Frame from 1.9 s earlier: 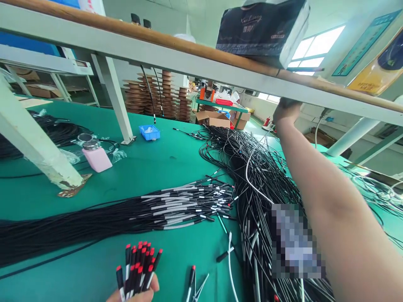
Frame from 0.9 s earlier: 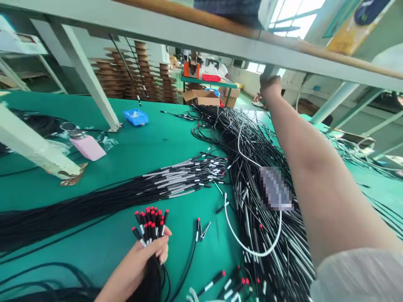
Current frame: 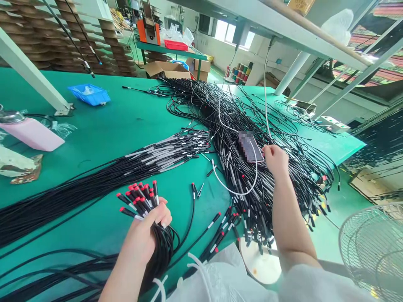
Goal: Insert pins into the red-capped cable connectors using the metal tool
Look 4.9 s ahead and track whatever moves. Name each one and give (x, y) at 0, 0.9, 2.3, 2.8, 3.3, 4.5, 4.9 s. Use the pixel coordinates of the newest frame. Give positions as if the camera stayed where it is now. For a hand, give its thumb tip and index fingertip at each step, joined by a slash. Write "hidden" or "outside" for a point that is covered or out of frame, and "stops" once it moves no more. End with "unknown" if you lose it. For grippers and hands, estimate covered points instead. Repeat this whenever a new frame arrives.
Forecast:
bundle of red-capped black cables: (142, 203) (147, 206) (150, 200) (150, 198) (150, 199) (142, 215) (143, 211)
white charging cable: (230, 190) (226, 199) (224, 201) (224, 203) (226, 203) (222, 141) (223, 138)
left hand: (166, 202)/(165, 203) (173, 205)/(169, 205) (175, 201)/(171, 202) (171, 197)/(169, 201) (175, 199)/(170, 201) (173, 216)/(171, 213) (172, 211)/(170, 213)
right hand: (264, 145)/(262, 152) (260, 162)/(257, 156) (260, 158)/(257, 153) (259, 162)/(255, 158) (259, 153)/(257, 148) (252, 152)/(254, 152) (252, 144)/(258, 141)

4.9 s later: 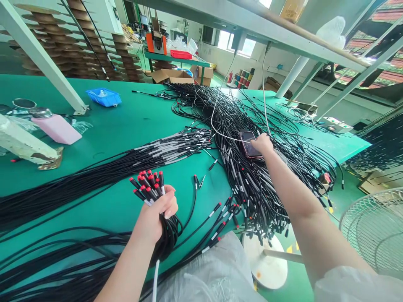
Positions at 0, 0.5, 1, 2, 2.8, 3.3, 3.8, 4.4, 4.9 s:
smartphone in pink case: (250, 143) (250, 143) (237, 152) (183, 187) (183, 186) (180, 185) (178, 186) (180, 195) (175, 189)
white charging cable: (224, 136) (238, 124) (238, 132) (241, 172) (243, 177) (243, 176) (244, 175) (231, 169) (231, 169)
right hand: (251, 140)/(256, 138) (270, 129)/(276, 127) unknown

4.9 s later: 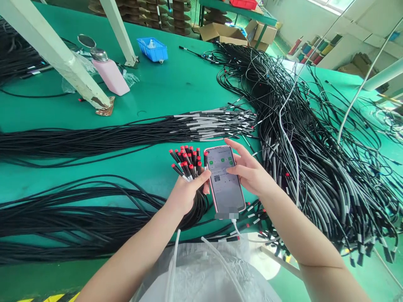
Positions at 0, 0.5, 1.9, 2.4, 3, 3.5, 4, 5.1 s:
bundle of red-capped black cables: (188, 164) (188, 163) (183, 163) (185, 162) (182, 166) (178, 173) (185, 172) (193, 168)
smartphone in pink case: (225, 180) (224, 179) hidden hidden (313, 139) (315, 144) stops
left hand: (215, 169)/(210, 177) (215, 169)/(208, 180) (211, 167)/(209, 168) (209, 167)/(208, 168) (207, 174)/(204, 172) (207, 180)/(202, 176) (212, 182)/(204, 183) (216, 176)/(213, 181)
right hand: (229, 168)/(224, 141) (225, 177)/(233, 136) unknown

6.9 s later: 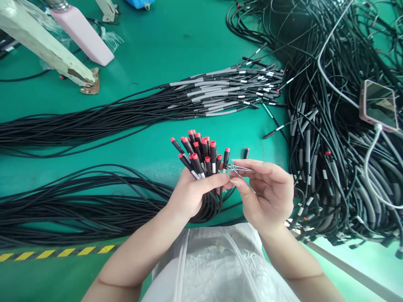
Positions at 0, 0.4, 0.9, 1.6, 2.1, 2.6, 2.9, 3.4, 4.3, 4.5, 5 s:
bundle of red-capped black cables: (198, 155) (196, 156) (197, 155) (197, 153) (191, 151) (190, 148) (190, 150) (184, 154) (187, 159) stops
small metal clipper tool: (239, 169) (241, 170) (236, 172) (251, 173) (299, 177) (324, 172) (329, 169) (258, 170) (215, 204) (212, 196) (212, 187)
single red-capped black cable: (227, 157) (221, 158) (223, 161) (229, 157) (220, 155) (214, 148) (214, 151) hidden hidden hidden hidden
single red-capped black cable: (247, 154) (247, 154) (247, 154) (247, 154) (247, 154) (247, 154) (247, 154) (243, 158) (217, 162) (220, 163) (221, 164)
left hand: (232, 174)/(228, 174) (231, 173)/(226, 170) (228, 171)/(225, 170) (227, 168)/(225, 165) (218, 161)/(219, 161) (214, 158)/(214, 160) (212, 171)/(212, 161) (219, 168)/(218, 169) (224, 175)/(223, 170) (226, 177)/(225, 173) (228, 179)/(225, 176)
right hand: (231, 183)/(255, 168) (235, 178)/(261, 166) (232, 179)/(259, 170) (243, 175)/(264, 170) (294, 175)/(295, 173) (316, 177)/(319, 180) (302, 169)/(307, 176) (246, 170)/(249, 173) (255, 186)/(252, 164) (239, 188)/(263, 170) (234, 184)/(249, 180)

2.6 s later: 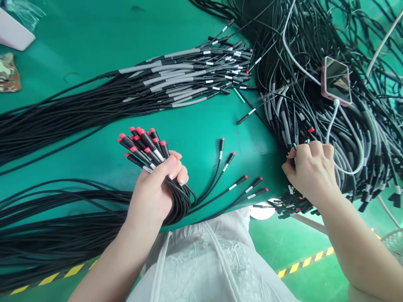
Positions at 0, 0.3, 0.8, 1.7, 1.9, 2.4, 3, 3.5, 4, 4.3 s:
bundle of red-capped black cables: (145, 151) (142, 153) (137, 160) (143, 165) (144, 165) (145, 163) (154, 160) (154, 160) (138, 160) (129, 165)
small metal clipper tool: (292, 154) (294, 152) (232, 157) (214, 181) (205, 180) (200, 178) (213, 166) (225, 176) (203, 188) (204, 190)
single red-capped black cable: (222, 145) (222, 145) (217, 150) (178, 163) (181, 164) (182, 165) (186, 164) (167, 146) hidden hidden
single red-capped black cable: (231, 159) (231, 159) (231, 159) (231, 159) (231, 159) (231, 159) (231, 159) (231, 159) (188, 145) (191, 146)
left hand: (178, 158)/(178, 160) (174, 174)/(175, 162) (183, 169)/(183, 171) (187, 177)/(187, 171) (189, 179)/(190, 173) (191, 181)/(190, 177) (196, 180)/(188, 174) (183, 193)/(184, 172) (171, 178)/(169, 176) (175, 178)/(177, 171)
right hand: (287, 159)/(289, 161) (273, 154)/(278, 159) (223, 162)/(225, 165) (221, 183)/(210, 163) (206, 189)/(219, 169) (201, 184)/(210, 180) (211, 173)/(226, 153) (210, 187)/(212, 197) (192, 199)/(199, 215) (193, 202)/(207, 220)

